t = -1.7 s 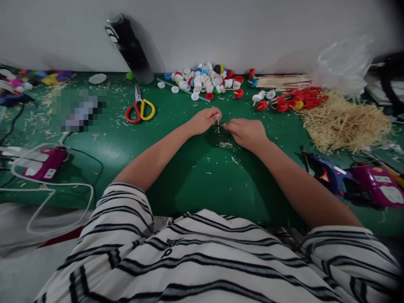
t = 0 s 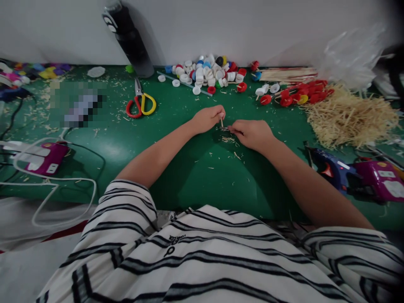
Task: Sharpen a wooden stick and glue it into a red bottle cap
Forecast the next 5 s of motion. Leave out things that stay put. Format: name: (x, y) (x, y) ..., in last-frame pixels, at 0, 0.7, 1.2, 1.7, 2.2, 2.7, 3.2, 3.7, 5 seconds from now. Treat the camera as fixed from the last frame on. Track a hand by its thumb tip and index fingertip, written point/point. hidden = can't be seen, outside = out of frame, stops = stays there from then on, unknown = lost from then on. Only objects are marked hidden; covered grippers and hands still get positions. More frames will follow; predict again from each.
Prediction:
short wooden stick: (222, 121) (211, 110) (220, 121) (221, 121) stops
left hand: (222, 115)/(222, 120) (211, 103)/(212, 109) (221, 114)/(220, 120) (222, 115)/(222, 120) (223, 117)/(222, 122) (226, 115)/(224, 119) (224, 114)/(223, 119) (224, 113)/(224, 114) (226, 115)/(225, 116)
right hand: (235, 131)/(231, 134) (237, 133)/(233, 135) (233, 127)/(232, 131) (233, 126)/(229, 130) (233, 129)/(232, 132) (233, 125)/(229, 125) (234, 127)/(229, 125) (233, 126)/(230, 128) (238, 128)/(235, 130)

